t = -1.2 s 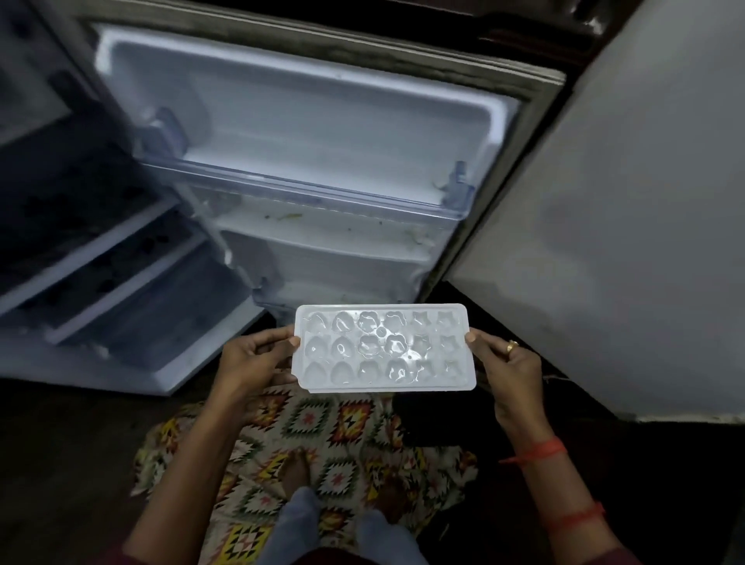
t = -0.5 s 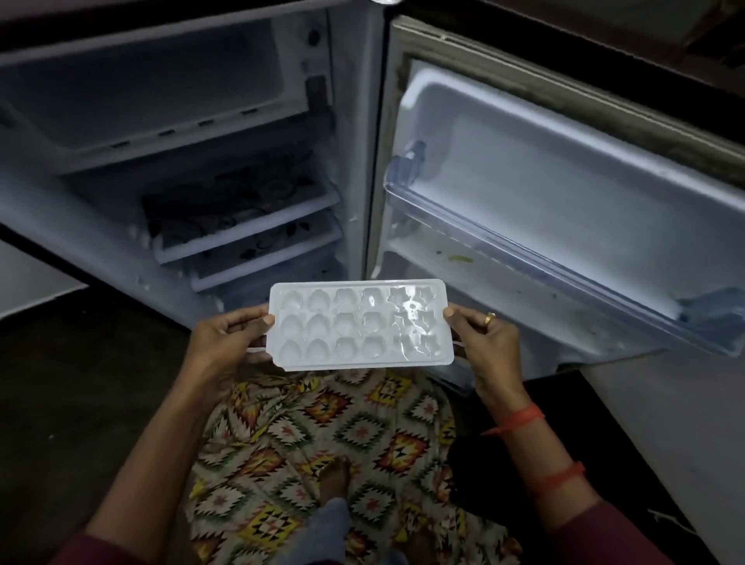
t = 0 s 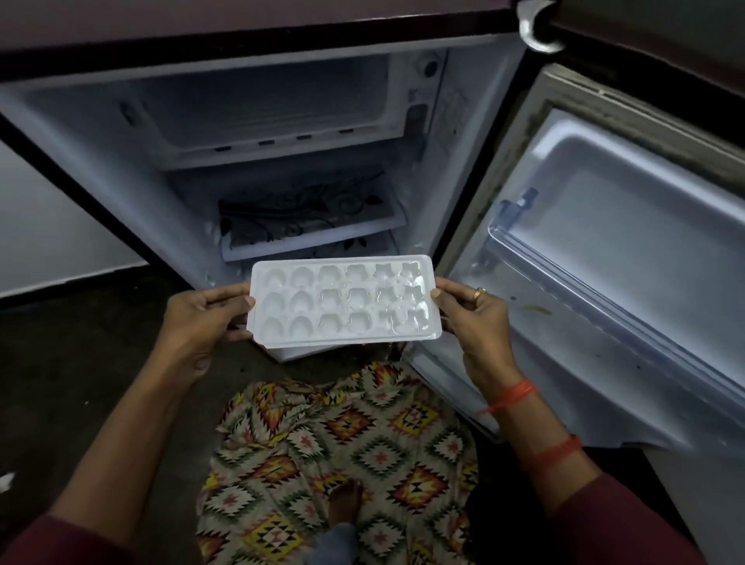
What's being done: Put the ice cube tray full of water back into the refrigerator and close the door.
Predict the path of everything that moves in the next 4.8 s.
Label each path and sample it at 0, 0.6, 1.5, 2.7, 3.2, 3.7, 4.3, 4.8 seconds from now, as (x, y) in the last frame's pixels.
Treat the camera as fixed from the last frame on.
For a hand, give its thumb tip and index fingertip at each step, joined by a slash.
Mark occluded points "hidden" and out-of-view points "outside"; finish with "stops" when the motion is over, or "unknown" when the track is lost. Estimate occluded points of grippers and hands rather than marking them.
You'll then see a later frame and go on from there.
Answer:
white ice cube tray: (343, 301) (317, 220) (308, 142) (290, 103) (286, 92) (282, 81) stops
left hand: (254, 300)/(254, 290) (214, 232)/(211, 219) (216, 158)/(218, 144) (235, 128)/(204, 110) unknown
right hand: (434, 293)/(435, 286) (394, 202)/(395, 193) (378, 137)/(373, 121) (344, 108)/(352, 88) unknown

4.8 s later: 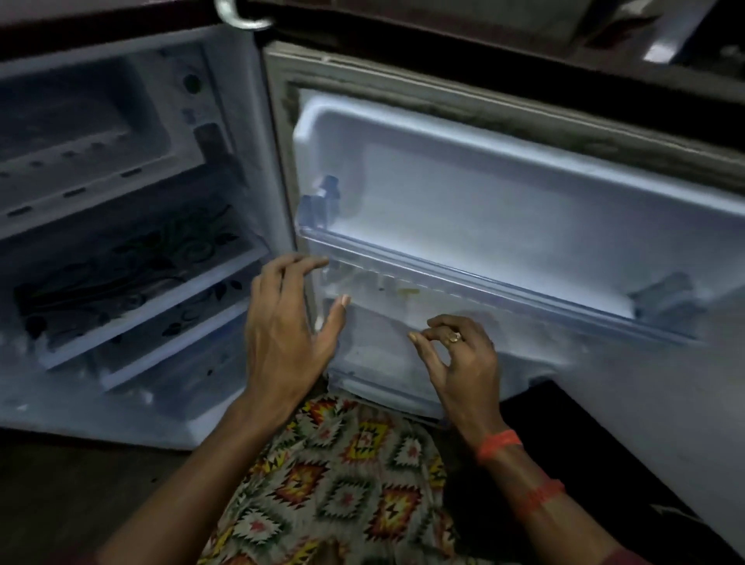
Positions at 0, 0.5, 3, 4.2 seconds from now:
maroon refrigerator door: (489, 256) (489, 256) (238, 336) (165, 266)
left hand: (341, 295)/(321, 265) outside unknown
right hand: (419, 331)/(428, 336) (646, 370)/(631, 369) outside outside

